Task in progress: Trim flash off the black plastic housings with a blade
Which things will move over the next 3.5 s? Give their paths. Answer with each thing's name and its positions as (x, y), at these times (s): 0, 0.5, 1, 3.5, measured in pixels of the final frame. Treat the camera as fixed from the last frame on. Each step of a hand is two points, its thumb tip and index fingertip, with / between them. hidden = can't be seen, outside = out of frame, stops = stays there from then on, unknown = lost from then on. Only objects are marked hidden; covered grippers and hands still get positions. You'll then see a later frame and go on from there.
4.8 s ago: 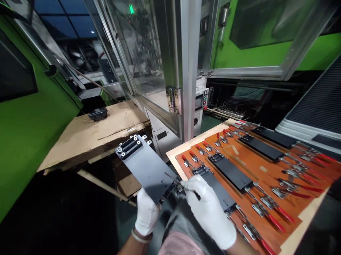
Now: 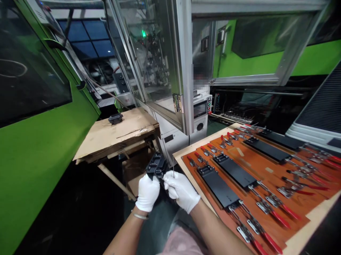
thin metal trimming blade: (173, 174) (163, 176) (160, 178) (166, 179)
left hand: (154, 175)/(157, 179) (154, 170)/(157, 173) (156, 172)/(158, 176) (162, 169)/(164, 173)
right hand: (162, 176)/(168, 182) (165, 180)/(162, 190) (160, 184)/(153, 189) (164, 180)/(160, 188)

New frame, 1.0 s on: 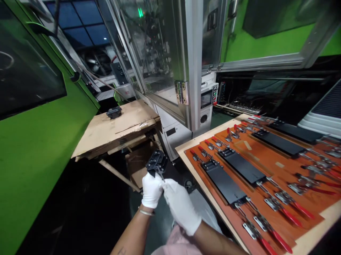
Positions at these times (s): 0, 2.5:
black plastic housing: (156, 164) (163, 160)
right hand: (162, 184)/(154, 189) (166, 180)/(162, 188)

